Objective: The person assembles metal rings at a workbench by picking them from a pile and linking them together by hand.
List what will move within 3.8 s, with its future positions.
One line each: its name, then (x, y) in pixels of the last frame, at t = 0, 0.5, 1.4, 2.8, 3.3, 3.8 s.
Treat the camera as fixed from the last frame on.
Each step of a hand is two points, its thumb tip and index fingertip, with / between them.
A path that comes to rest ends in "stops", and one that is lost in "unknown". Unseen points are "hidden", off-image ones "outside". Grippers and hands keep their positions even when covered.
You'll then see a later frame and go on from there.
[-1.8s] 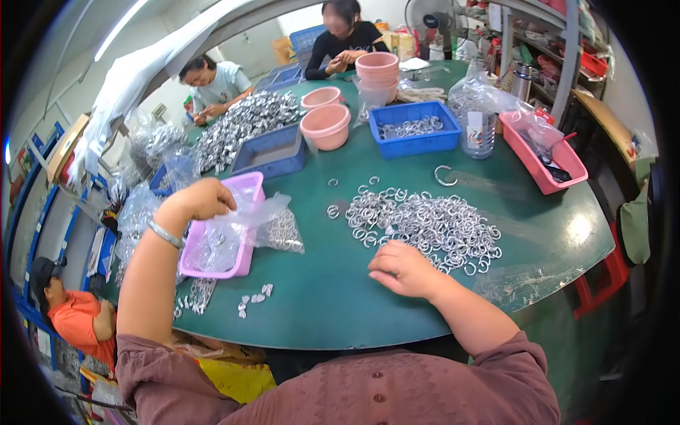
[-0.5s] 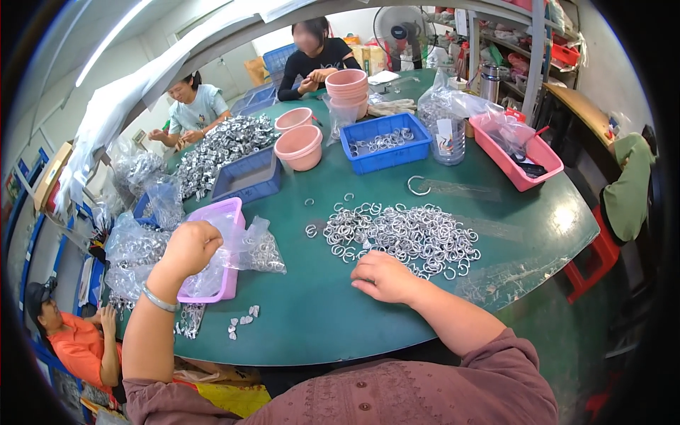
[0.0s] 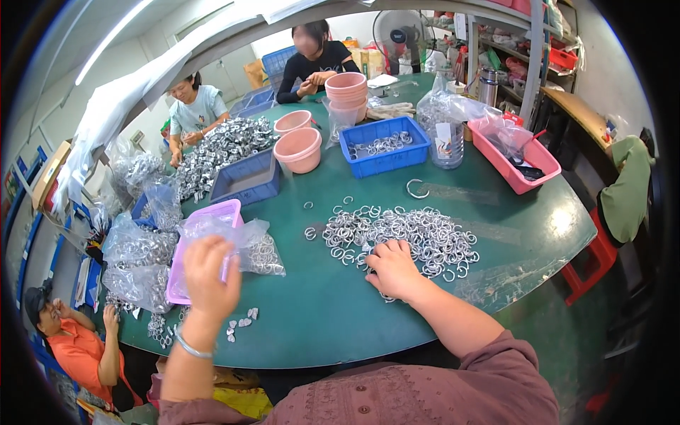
left hand: (232, 258)/(229, 246) (335, 324)/(334, 313) (348, 288)/(350, 280) (356, 298)/(357, 287) stops
right hand: (370, 277)/(369, 264) (370, 285)/(366, 271) (382, 294)/(375, 273) (382, 295)/(381, 289) stops

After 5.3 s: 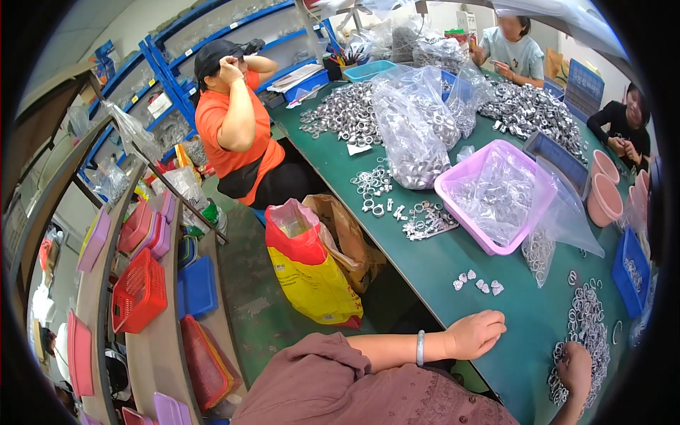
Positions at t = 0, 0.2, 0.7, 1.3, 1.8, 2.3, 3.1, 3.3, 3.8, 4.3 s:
left hand: (495, 336)/(503, 329) (494, 336)/(503, 328) (494, 335)/(502, 328) (494, 335)/(502, 328) (494, 335)/(501, 329) (494, 340)/(495, 334) (492, 340)/(477, 342) (490, 340)/(476, 341) (508, 336)/(506, 331) (572, 338)/(572, 340)
right hand: (564, 368)/(567, 354) (563, 366)/(565, 356) (556, 372)/(564, 361) (558, 368)/(564, 363) (556, 367)/(562, 364) (555, 367)/(561, 365) (572, 355)/(573, 358) (575, 355)/(576, 355) (571, 351)/(572, 349) (574, 353)/(582, 345)

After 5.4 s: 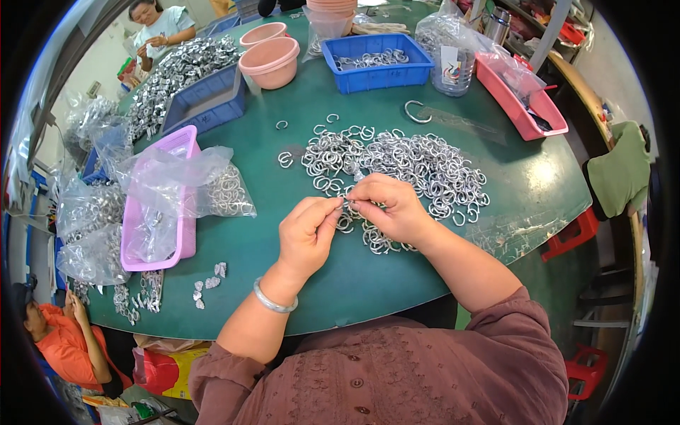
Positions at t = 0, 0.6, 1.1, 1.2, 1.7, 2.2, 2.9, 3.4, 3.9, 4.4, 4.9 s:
open metal ring: (345, 200) (315, 206) hidden hidden hidden hidden hidden hidden hidden hidden hidden
left hand: (336, 210)/(339, 200) (315, 204)/(320, 188) (320, 204)/(327, 193) (322, 203)/(328, 195) (334, 213)/(339, 214) (333, 211)/(339, 216) (338, 213)/(343, 214) stops
right hand: (354, 206)/(352, 199) (355, 222)/(348, 211) (351, 221)/(346, 216) (351, 222)/(349, 218) (354, 211)/(354, 204) (353, 221)/(345, 211) (353, 215)/(353, 207) stops

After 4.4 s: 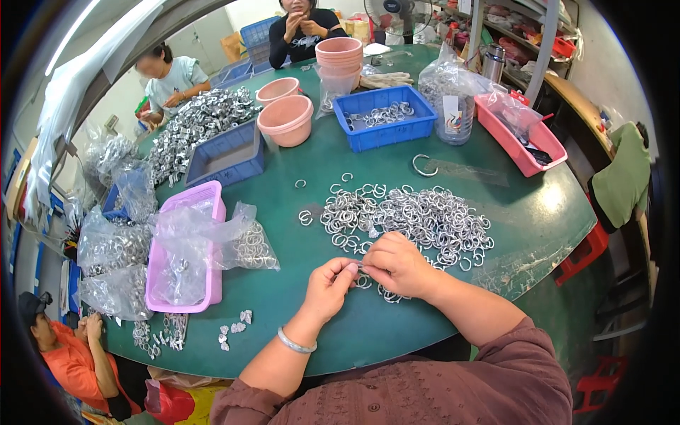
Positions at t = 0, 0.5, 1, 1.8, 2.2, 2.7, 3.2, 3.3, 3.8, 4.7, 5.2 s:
open metal ring: (359, 263) (358, 262) (390, 250) (381, 246) (378, 252) (376, 256) (376, 256) (376, 256) (375, 257) (378, 257) (359, 262)
left hand: (353, 264)/(360, 265) (352, 263)/(358, 263) (265, 242)/(265, 224) (371, 246)/(368, 241) (371, 256)/(368, 258) (369, 261)/(365, 266) (369, 259)/(362, 268) (369, 259)/(362, 267) (368, 260)/(364, 265) (368, 263)/(362, 260) (354, 269)/(351, 267)
right hand: (367, 270)/(369, 266) (365, 269)/(365, 264) (385, 253)/(385, 252) (390, 251)/(391, 249) (390, 254)/(389, 253) (388, 257)/(387, 256) (388, 258)/(386, 256) (387, 258)/(385, 256) (387, 259)/(385, 257) (387, 258)/(386, 255) (369, 264)/(367, 259)

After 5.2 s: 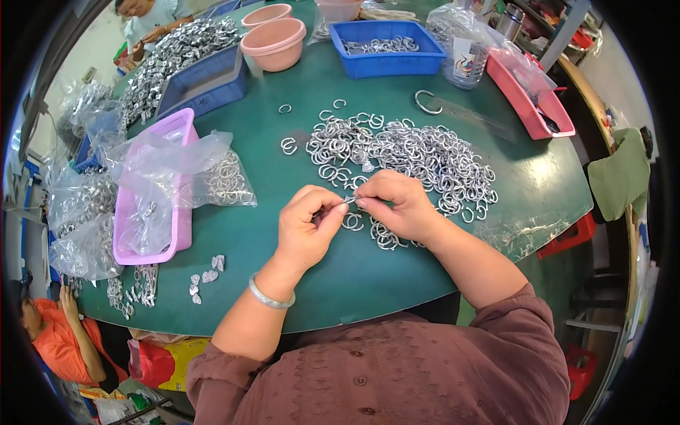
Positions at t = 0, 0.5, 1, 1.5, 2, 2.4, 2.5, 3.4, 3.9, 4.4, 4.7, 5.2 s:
open metal ring: (350, 200) (350, 198) (307, 203) (319, 215) hidden hidden hidden hidden hidden hidden hidden hidden
open metal ring: hidden hidden (349, 220) (357, 212) (342, 206) (343, 210) (342, 207) (319, 202) (303, 212) (314, 203) (318, 219) (318, 224)
open metal ring: hidden hidden hidden hidden hidden (361, 208) (367, 204) (371, 201) (370, 199) (369, 186) (365, 192) (363, 189)
left hand: (343, 208)/(340, 206) (338, 208)/(337, 206) (300, 193)/(302, 181) (341, 210)/(343, 200) (340, 211)/(337, 214) (336, 207)/(337, 210) (333, 204)/(335, 206) (318, 202)/(322, 202) (307, 203)/(312, 213) (315, 201)/(325, 193) (321, 218)/(333, 193) (318, 219)/(326, 213)
right hand: (361, 204)/(359, 197) (361, 203)/(357, 193) (360, 231)/(358, 215) (361, 213)/(364, 205) (356, 226)/(347, 186) (355, 225)/(345, 188) (358, 218)/(349, 185) (357, 214)/(352, 201) (362, 211)/(353, 197) (367, 200)/(355, 177) (366, 190)/(355, 183) (363, 193)/(355, 187)

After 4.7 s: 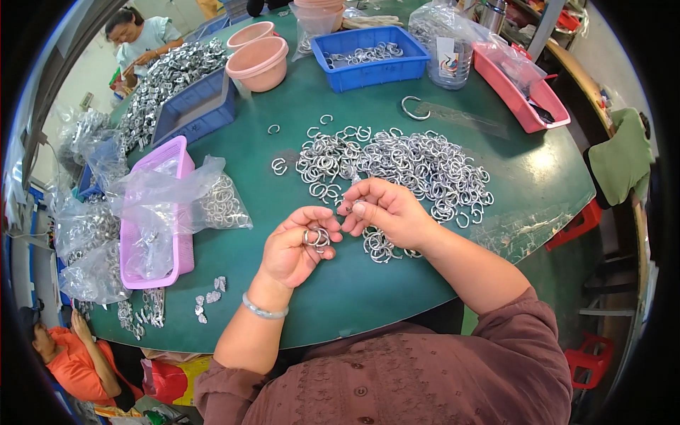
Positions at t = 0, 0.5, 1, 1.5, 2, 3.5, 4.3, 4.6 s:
open metal ring: (312, 236) (314, 241) (326, 248) (332, 249) (342, 275) (288, 285) hidden hidden
left hand: (315, 235)/(325, 210) (314, 235)/(320, 230) (331, 228)/(335, 221) (335, 227)/(338, 220) (333, 244)/(346, 244) (284, 262)/(292, 256) (123, 196)/(122, 198) (154, 225)/(156, 217)
right hand: (356, 205)/(346, 198) (354, 208)/(346, 203) (363, 215)/(342, 208) (359, 219)/(335, 201) (353, 253)/(320, 235) (343, 272)/(322, 253) (343, 270)/(327, 258) (343, 270)/(328, 259)

